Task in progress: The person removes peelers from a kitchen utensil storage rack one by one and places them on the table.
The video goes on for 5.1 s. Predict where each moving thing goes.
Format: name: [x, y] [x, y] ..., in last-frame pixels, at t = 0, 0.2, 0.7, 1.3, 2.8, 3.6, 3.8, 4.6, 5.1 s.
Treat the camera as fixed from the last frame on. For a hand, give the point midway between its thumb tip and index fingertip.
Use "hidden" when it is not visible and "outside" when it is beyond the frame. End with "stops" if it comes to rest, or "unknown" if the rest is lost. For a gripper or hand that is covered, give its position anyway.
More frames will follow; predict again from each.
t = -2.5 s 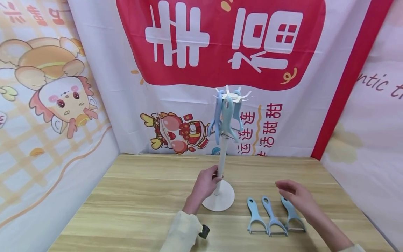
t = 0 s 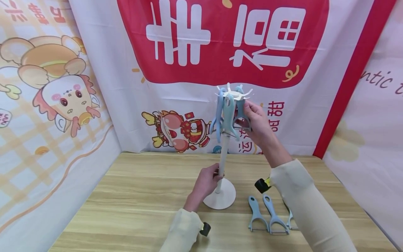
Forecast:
light blue peeler: [241, 110] [242, 109] [242, 105] [248, 106] [274, 137] [279, 153] [281, 157] [290, 176] [296, 184]
right hand: [235, 102] [236, 101] [235, 95] [242, 96] [269, 127] [277, 142] [279, 147] [285, 167] [291, 177]

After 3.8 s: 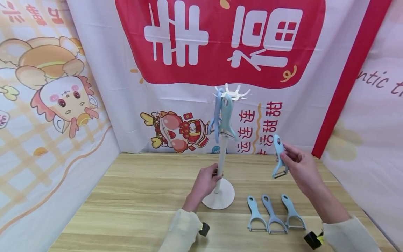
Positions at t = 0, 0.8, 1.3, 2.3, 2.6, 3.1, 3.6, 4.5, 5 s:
light blue peeler: [280, 157] [288, 176] [294, 184] [306, 202] [310, 207] [310, 211] [307, 214] stops
right hand: [277, 147] [283, 167] [289, 176] [303, 194] [305, 198] [304, 203] [301, 208] [293, 190] [247, 172]

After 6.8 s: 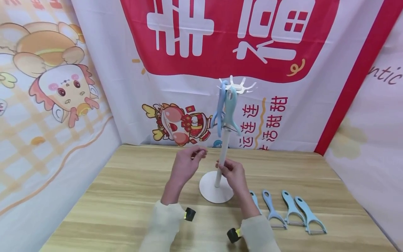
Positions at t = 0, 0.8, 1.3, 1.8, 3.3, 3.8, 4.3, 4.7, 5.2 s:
mint green peeler: [230, 110] [230, 110] [231, 113] [228, 112] [202, 145] [192, 163] [188, 176] [183, 183] [182, 190]
left hand: [204, 151] [224, 117] [229, 113] [228, 113] [202, 145] [192, 162] [187, 175] [183, 181] [182, 187]

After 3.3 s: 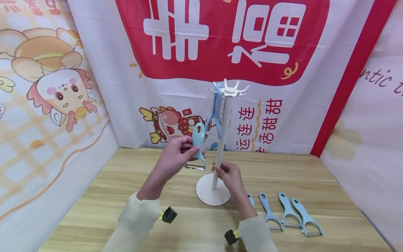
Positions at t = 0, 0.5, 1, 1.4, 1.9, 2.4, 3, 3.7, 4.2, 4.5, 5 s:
mint green peeler: [198, 146] [188, 164] [184, 178] [180, 185] [178, 192] [177, 197] [176, 201] [174, 205] stops
left hand: [197, 147] [188, 163] [183, 177] [179, 182] [178, 189] [176, 194] [175, 199] [173, 200] [171, 199] [171, 194] [183, 176]

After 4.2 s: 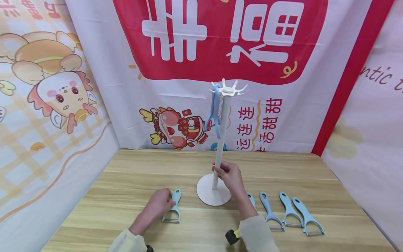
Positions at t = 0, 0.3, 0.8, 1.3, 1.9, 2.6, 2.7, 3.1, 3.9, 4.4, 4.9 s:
periwinkle blue peeler: [217, 113] [217, 113] [217, 113] [217, 113] [217, 113] [216, 112] [216, 112] [216, 112] [210, 113] [208, 118] [204, 124]
left hand: [171, 200] [172, 195] [183, 177] [192, 155] [205, 129] [213, 113] [215, 113] [217, 114] [209, 113] [208, 119] [204, 125]

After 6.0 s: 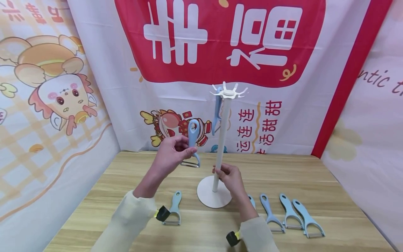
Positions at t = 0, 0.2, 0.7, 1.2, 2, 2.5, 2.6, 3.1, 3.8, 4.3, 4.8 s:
periwinkle blue peeler: [192, 143] [189, 148] [183, 161] [176, 171] [166, 185] [161, 195] [159, 197] [157, 204] [157, 208] stops
left hand: [193, 147] [190, 151] [183, 163] [176, 173] [167, 186] [160, 197] [159, 199] [156, 204] [155, 206] [155, 209] [155, 209]

